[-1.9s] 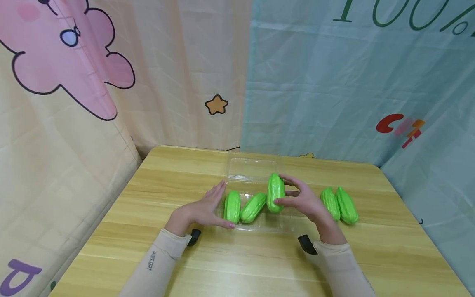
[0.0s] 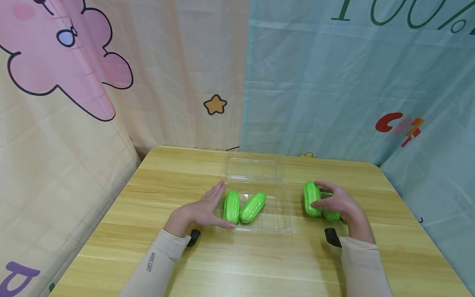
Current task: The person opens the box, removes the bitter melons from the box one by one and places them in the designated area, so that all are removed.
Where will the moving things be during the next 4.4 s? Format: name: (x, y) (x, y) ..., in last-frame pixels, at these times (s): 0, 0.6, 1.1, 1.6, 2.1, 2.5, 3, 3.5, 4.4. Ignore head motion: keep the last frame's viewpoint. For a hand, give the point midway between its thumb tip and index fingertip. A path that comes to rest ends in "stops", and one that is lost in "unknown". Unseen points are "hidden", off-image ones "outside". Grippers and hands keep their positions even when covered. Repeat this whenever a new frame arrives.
right hand: (313, 195) (314, 196) (313, 199) (314, 198) (300, 180) (288, 181) (273, 192) (258, 202) (245, 203)

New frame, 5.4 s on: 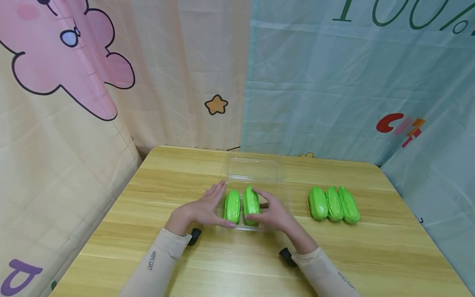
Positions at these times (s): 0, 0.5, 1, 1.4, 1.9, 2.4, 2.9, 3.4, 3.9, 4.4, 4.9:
green toy bitter melon: (252, 205) (268, 193) (292, 188) (300, 193) (303, 200) stops
right hand: (247, 204) (266, 192) (291, 186) (299, 190) (299, 197) (295, 200) (296, 199) (285, 185) (261, 192) (248, 198) (232, 201)

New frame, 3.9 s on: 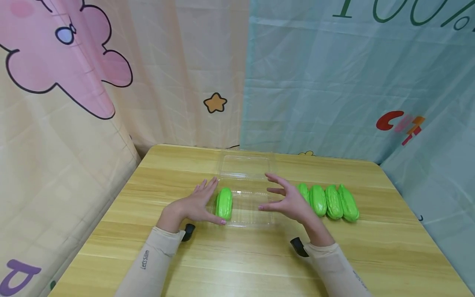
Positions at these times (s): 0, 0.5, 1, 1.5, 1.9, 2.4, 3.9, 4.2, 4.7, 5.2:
green toy bitter melon: (224, 204) (224, 204) (224, 204) (225, 202) (225, 202) (231, 199) (260, 190) (268, 188) (276, 185) (290, 184)
right hand: (260, 191) (247, 197) (231, 200) (221, 200) (219, 201) (226, 197) (257, 188) (264, 186) (273, 183) (288, 181)

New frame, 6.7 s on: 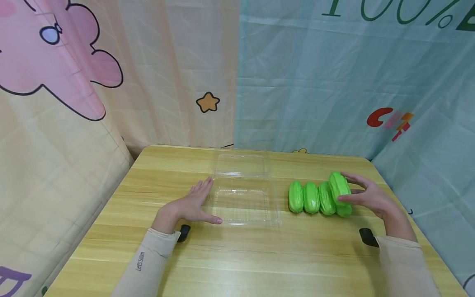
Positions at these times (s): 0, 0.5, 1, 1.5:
green toy bitter melon: (340, 191) (358, 197) (360, 202) (357, 203)
right hand: (340, 186) (358, 192) (360, 200) (359, 202)

